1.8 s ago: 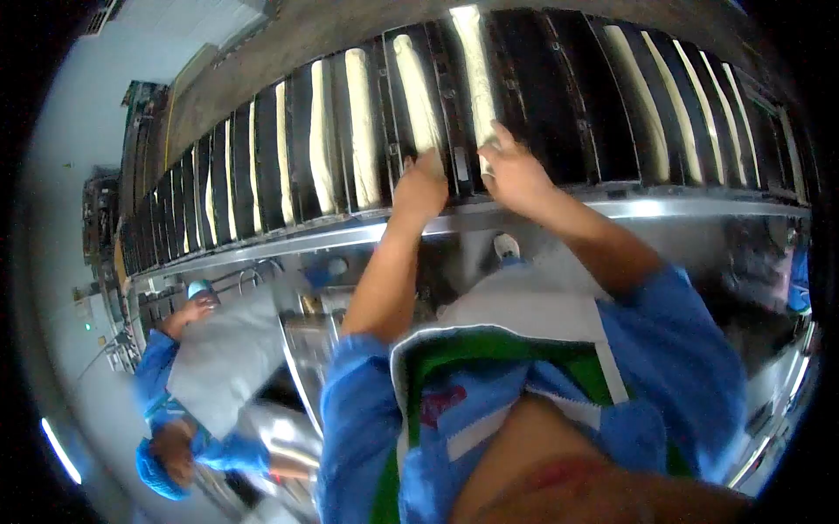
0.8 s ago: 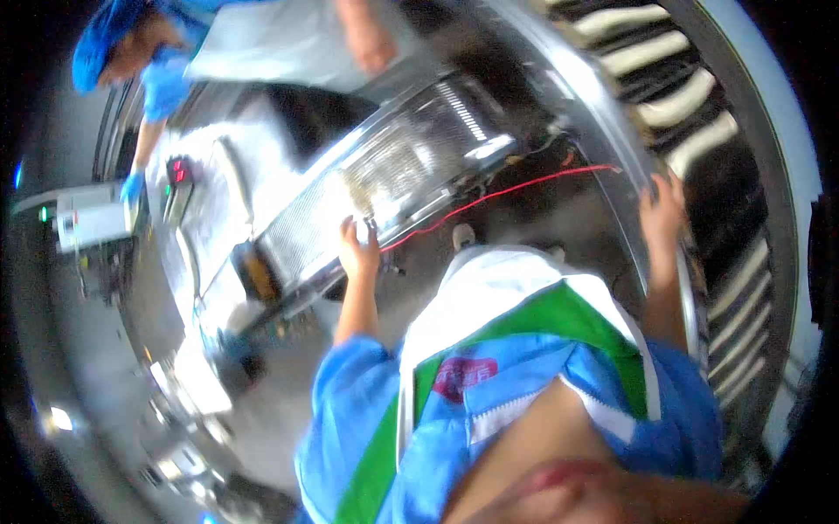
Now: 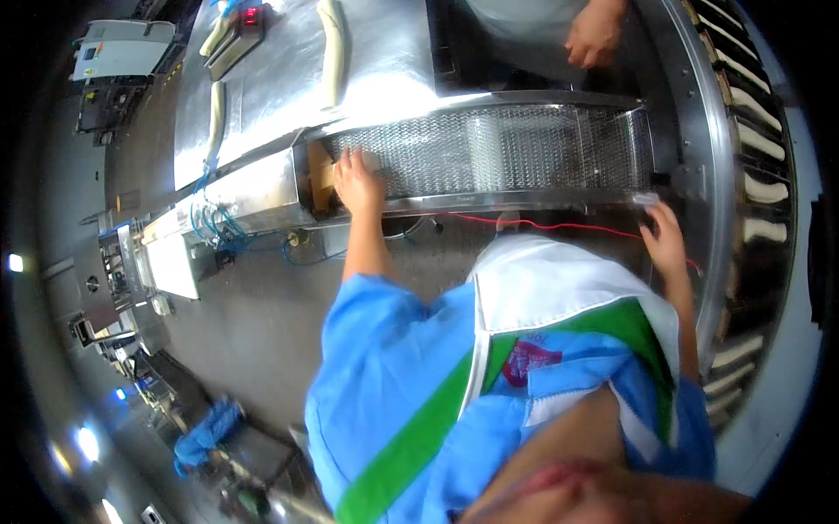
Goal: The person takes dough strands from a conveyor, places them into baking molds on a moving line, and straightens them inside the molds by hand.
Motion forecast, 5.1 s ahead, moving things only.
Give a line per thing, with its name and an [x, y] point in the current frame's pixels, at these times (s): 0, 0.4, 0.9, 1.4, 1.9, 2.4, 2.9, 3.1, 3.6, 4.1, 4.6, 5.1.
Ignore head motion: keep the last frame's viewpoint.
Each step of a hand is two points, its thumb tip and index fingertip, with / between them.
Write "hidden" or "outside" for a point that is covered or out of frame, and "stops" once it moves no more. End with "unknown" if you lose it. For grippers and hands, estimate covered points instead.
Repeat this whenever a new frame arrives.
long pale dough strand: [351, 165] [367, 149] [778, 207] [763, 230] [762, 211] [767, 176] [767, 176] [767, 176] [767, 176] hidden hidden hidden
long pale dough strand: hidden hidden hidden hidden hidden [388, 248] [350, 237] [353, 276] [459, 326] [583, 375] [689, 473] [696, 403]
black multi-slot baking mold: hidden hidden hidden hidden hidden hidden hidden [661, 500] [658, 480] [670, 451] [694, 360] [694, 360]
right hand: [645, 231]/[649, 210] [645, 247]/[652, 228] [767, 262]/[742, 210] [766, 226]/[769, 212] [728, 195]/[726, 184] [740, 259]/[749, 247] [695, 358]/[701, 362] [679, 383]/[687, 389] [653, 454]/[647, 462] [669, 409]/[670, 407] [711, 450]/[715, 439] [707, 384]/[713, 385]

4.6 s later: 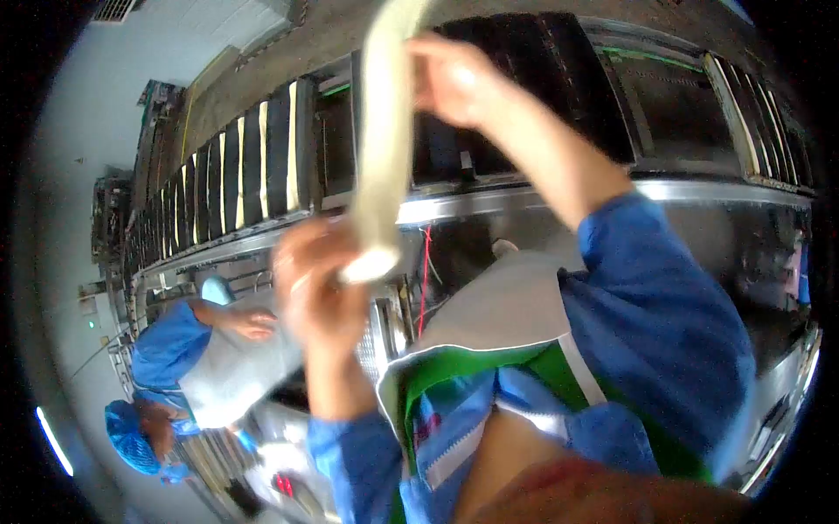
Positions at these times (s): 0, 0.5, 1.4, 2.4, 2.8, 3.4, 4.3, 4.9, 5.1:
long pale dough strand: [384, 131] [434, 107] [399, 127] [411, 132] stops
long pale dough strand: hidden hidden [369, 483] [367, 446] [364, 441] [455, 152] [472, 106] stops
left hand: [363, 258]/[352, 252] [444, 209]/[448, 188] [388, 462]/[374, 467] [388, 481]/[384, 482] [377, 476]/[364, 476] [405, 321]/[385, 281] [389, 445]/[380, 444] [394, 486]/[387, 491] [393, 486]/[385, 490]
right hand: [408, 41]/[384, 57] [419, 90]/[431, 64] [394, 179]/[382, 152] [357, 424]/[344, 424] [362, 408]/[355, 406] [455, 57]/[428, 37] [389, 258]/[371, 241] [388, 357]/[368, 346] [385, 358]/[364, 349]

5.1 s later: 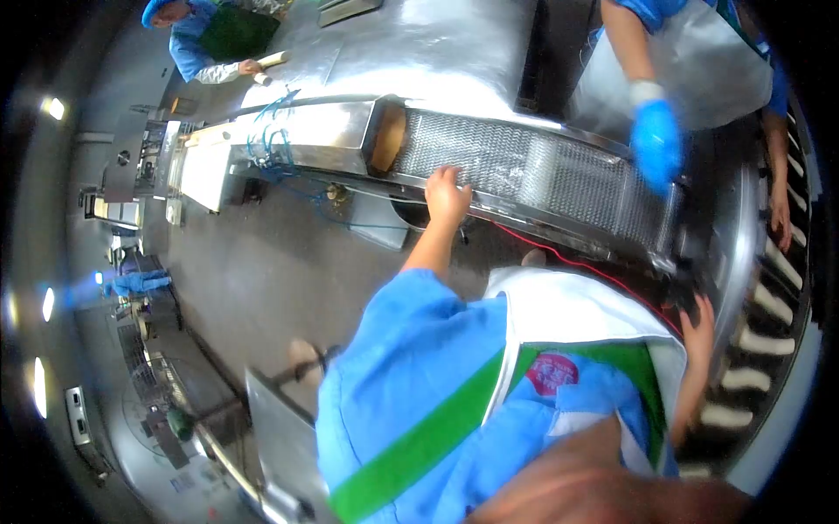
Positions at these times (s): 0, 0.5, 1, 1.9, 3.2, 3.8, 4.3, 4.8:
long pale dough strand: hidden [417, 144] [432, 165] [767, 414] [790, 379] hidden hidden hidden
left hand: [467, 187]/[457, 171] [467, 195]/[457, 175] [474, 169]/[466, 150] unknown
right hand: [686, 316]/[699, 296] [701, 321]/[712, 303] [691, 362]/[708, 347] unknown

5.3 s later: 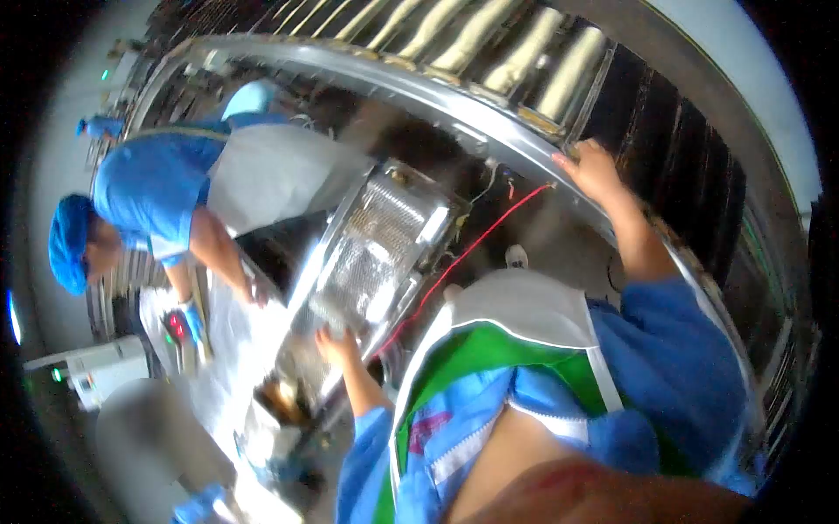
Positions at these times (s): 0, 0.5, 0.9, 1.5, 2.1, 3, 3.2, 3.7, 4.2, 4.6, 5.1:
long pale dough strand: hidden [316, 396] [316, 396] [323, 380] [348, 345] [388, 305] [396, 306] [357, 395] [362, 371] [374, 363] [538, 154]
long pale dough strand: hidden hidden hidden hidden hidden [303, 404] [303, 404] [313, 392] [328, 370] [351, 356] [513, 120]
black multi-slot baking mold: [669, 155] [546, 61] stops
left hand: [347, 328]/[324, 323] [388, 384]/[369, 388] [374, 402]/[357, 407] [372, 413]/[355, 414] [342, 379]/[326, 373] [378, 352]/[362, 340] [380, 354]/[365, 344] [347, 441]/[341, 438] [331, 420]/[325, 411] [336, 406]/[325, 395] [441, 238]/[446, 203]
right hand: [556, 155]/[578, 150] [504, 206]/[490, 184] [423, 288]/[399, 277] [363, 320]/[344, 327] [383, 281]/[363, 287] [452, 259]/[439, 236] [466, 250]/[454, 232] [375, 346]/[359, 341] [389, 324]/[373, 320] [399, 326]/[387, 322] [610, 92]/[592, 77]

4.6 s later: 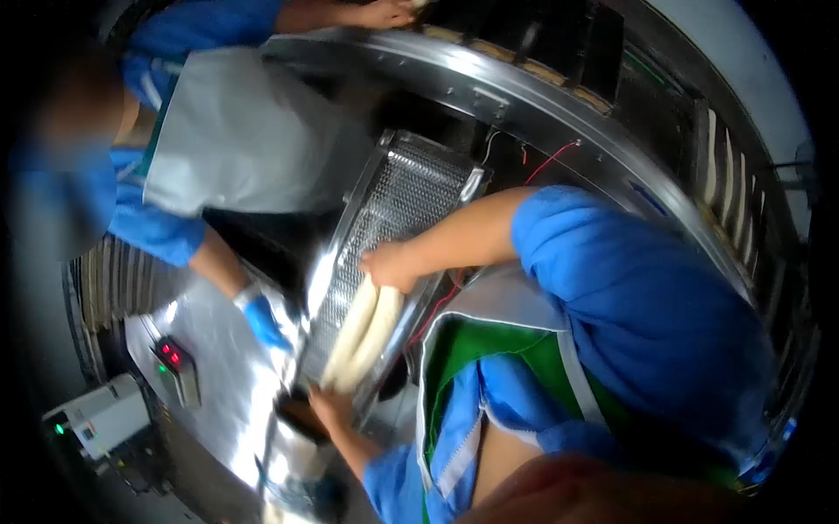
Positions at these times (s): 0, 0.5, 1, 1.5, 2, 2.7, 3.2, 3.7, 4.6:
long pale dough strand: [375, 335] [535, 91] [597, 67] [606, 89] [606, 89] [588, 100] [612, 110] [591, 141] [266, 257]
long pale dough strand: [351, 330] [520, 55] [566, 19] [569, 47] [555, 54] [552, 66] stops
long pale dough strand: hidden hidden hidden hidden hidden hidden [317, 412] [315, 407] [307, 371]
left hand: [340, 391]/[326, 381] [474, 154]/[478, 118] [601, 115]/[589, 81] [562, 121]/[554, 103] [464, 252]/[464, 229] [355, 389]/[344, 382] [367, 363]/[355, 357] [351, 375]/[336, 371] [222, 418]/[196, 406]
right hand: [402, 287]/[388, 284] [594, 41]/[578, 28] [614, 23]/[604, 13] [577, 40]/[562, 34] [570, 70]/[560, 48] [587, 129]/[579, 110] [584, 137]/[583, 119] [605, 122]/[600, 113] [585, 166]/[589, 139]

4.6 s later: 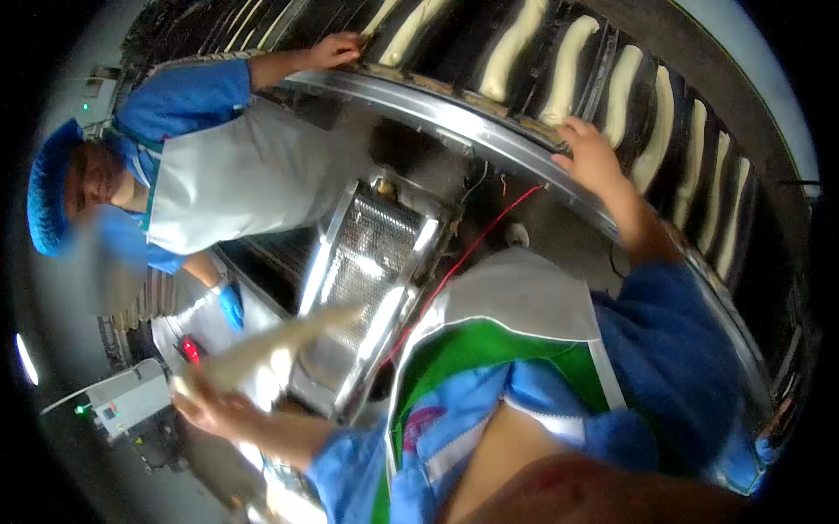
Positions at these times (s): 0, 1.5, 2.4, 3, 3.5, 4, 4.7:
long pale dough strand: [262, 346] outside outside hidden hidden hidden hidden
long pale dough strand: hidden hidden hidden hidden [304, 414] [318, 402] [339, 436]
left hand: [188, 372]/[177, 367] [393, 248]/[383, 240] [340, 396]/[314, 391] [343, 399]/[328, 403] [333, 404]/[317, 402] [322, 390]/[304, 391] [367, 416]/[343, 406]
right hand: [559, 157]/[563, 127] [445, 39]/[444, 42] [544, 143]/[543, 120] [516, 212]/[510, 192] [495, 213]/[489, 193] [494, 250]/[487, 228] [435, 348]/[418, 332]

